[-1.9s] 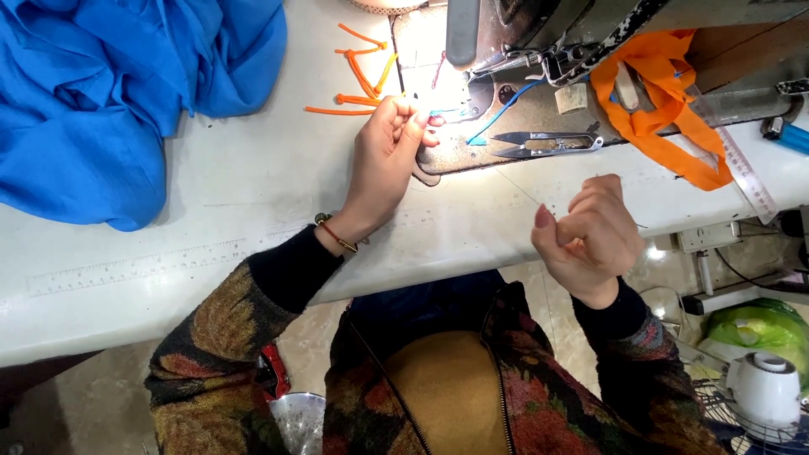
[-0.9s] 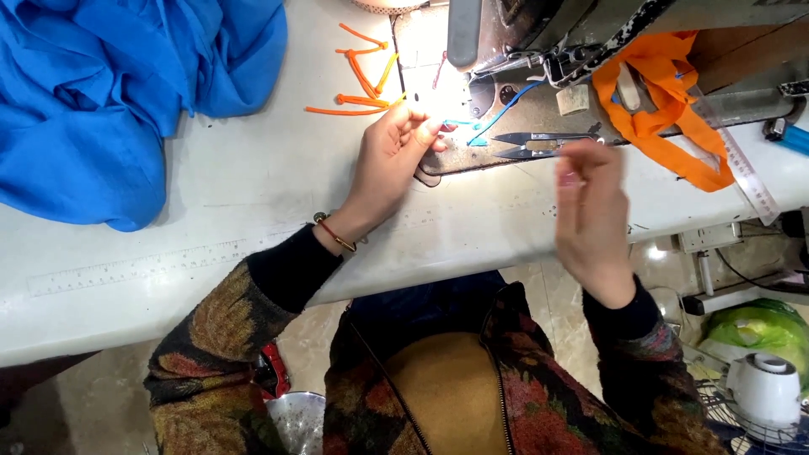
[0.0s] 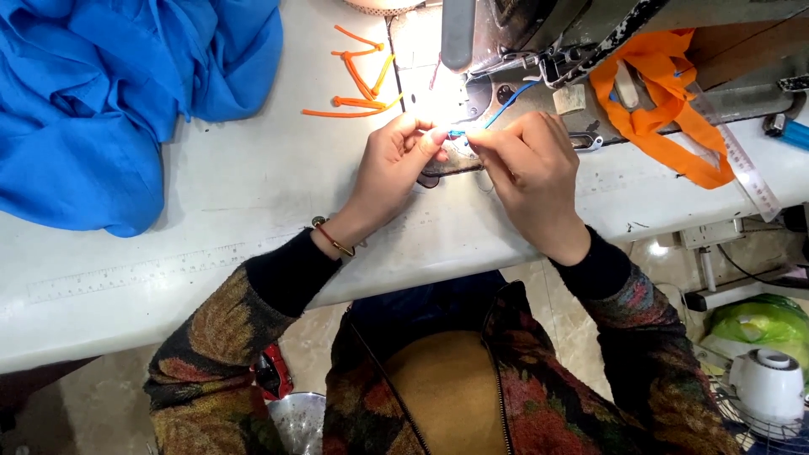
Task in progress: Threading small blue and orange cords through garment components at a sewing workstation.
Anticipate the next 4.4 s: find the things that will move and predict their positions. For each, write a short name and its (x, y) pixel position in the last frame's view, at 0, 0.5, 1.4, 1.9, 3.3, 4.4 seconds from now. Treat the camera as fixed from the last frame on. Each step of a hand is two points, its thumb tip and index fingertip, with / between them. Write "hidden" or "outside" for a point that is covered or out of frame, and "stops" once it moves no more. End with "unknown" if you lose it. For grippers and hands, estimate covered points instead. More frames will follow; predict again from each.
short knotted blue cord: (456, 133) (455, 134) (458, 140) (459, 144) (472, 147) (456, 135)
sewing needle with thread: (468, 136) (465, 138) (467, 142) (466, 147) (474, 163) (679, 149)
left hand: (443, 132)/(447, 132) (443, 133)/(448, 135) (447, 133)/(454, 135) (449, 138)/(455, 139) (451, 145)/(451, 152) (432, 133)/(428, 147)
right hand: (475, 136)/(470, 138) (474, 135)/(469, 140) (473, 138)/(470, 140) (468, 143)/(472, 143) (470, 164)/(465, 170) (772, 249)/(785, 226)

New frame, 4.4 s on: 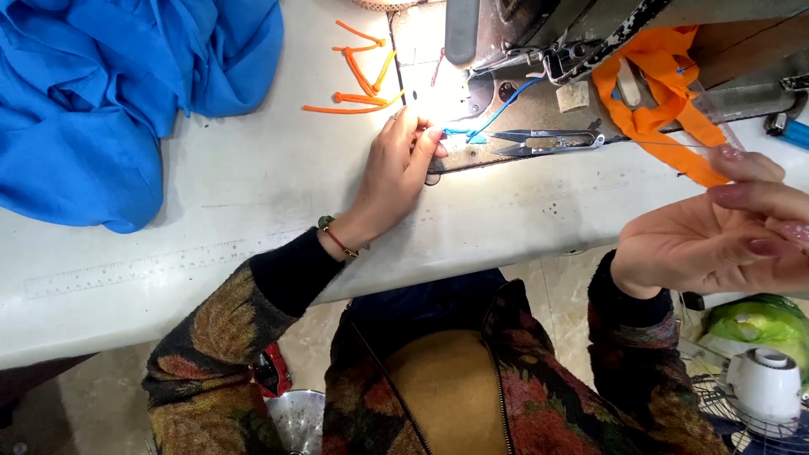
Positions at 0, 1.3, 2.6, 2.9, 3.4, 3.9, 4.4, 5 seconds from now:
short knotted blue cord: (458, 131) (465, 147) (471, 144) (477, 144) (469, 137) (473, 160) (468, 152) (468, 150)
sewing needle with thread: (683, 145) (468, 149) (469, 148) (491, 146) (482, 158) (479, 157) stops
left hand: (434, 129)/(430, 144) (458, 143)/(463, 145) (466, 147)/(470, 143) (457, 143)/(462, 139) (448, 136)/(452, 136) (458, 149)/(469, 157) (459, 147)/(465, 151) (459, 146)/(465, 150)
right hand: (776, 246)/(788, 223) (468, 146)/(471, 146) (467, 147)/(469, 138) (500, 144)/(499, 130) (486, 162)/(487, 165) outside (483, 156)/(480, 156) (485, 153)/(479, 151)

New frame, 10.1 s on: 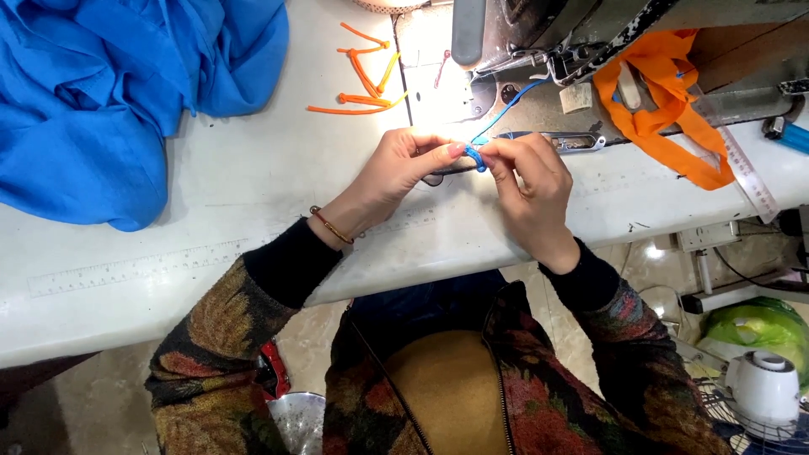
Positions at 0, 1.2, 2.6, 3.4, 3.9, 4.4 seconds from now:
short knotted blue cord: (475, 157) (474, 158) (478, 146) (471, 137) stops
sewing needle with thread: (480, 149) (479, 149) (460, 200) (610, 214) (634, 208) (658, 199)
left hand: (464, 147)/(470, 148) (472, 148)/(476, 149) (458, 144)/(464, 144) (450, 135)/(448, 143) stops
right hand: (486, 151)/(479, 149) (478, 151)/(479, 152) (472, 201)/(466, 195) (691, 292)/(698, 298) (745, 290)/(716, 277) (800, 289)/(772, 295)

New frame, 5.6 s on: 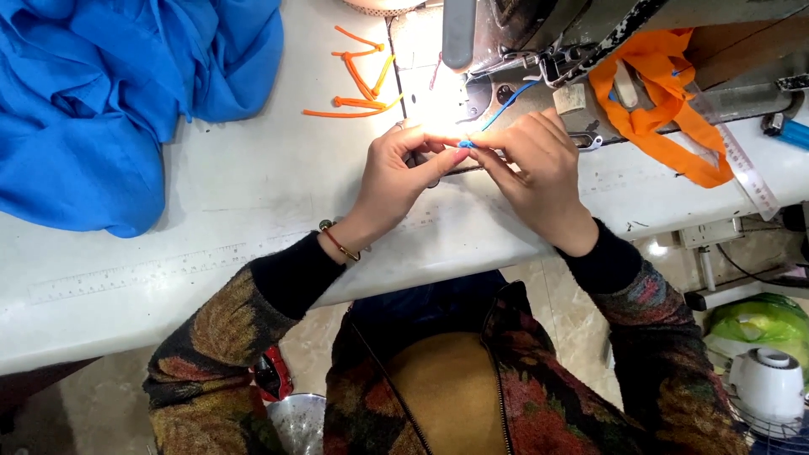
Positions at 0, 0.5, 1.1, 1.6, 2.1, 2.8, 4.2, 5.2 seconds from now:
right hand: (470, 141)/(471, 137) (472, 150)/(473, 140) (472, 142)/(477, 145) (501, 160)/(489, 155) (482, 160)/(481, 154) (480, 160)/(478, 153) (477, 155)/(474, 151) (466, 153)/(478, 152)

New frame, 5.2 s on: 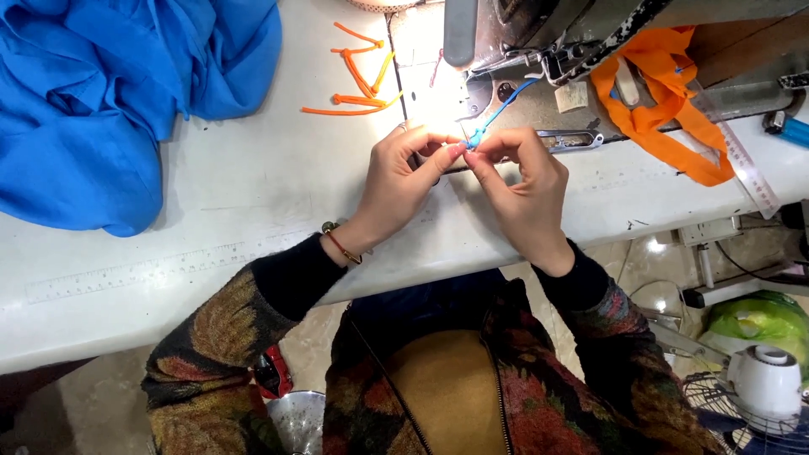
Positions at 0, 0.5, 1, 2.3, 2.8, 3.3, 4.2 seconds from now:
short knotted blue cord: (474, 140) (479, 148) (483, 155) (487, 152) (483, 144) (483, 140) (493, 158)
sewing needle with thread: (464, 134) (509, 144) (567, 156) (487, 164) hidden hidden (518, 148)
left hand: (460, 148)/(461, 144) (473, 164)/(475, 164) (464, 151)/(466, 161) (469, 146)/(475, 153) (462, 142)/(469, 149) (460, 139)/(466, 142) (474, 156)/(478, 157)
right hand: (468, 150)/(481, 149) (467, 148)/(469, 152) (662, 162)/(653, 157) (479, 162)/(484, 158) (505, 150)/(506, 152) (501, 154)/(501, 150) (524, 143)/(531, 146)

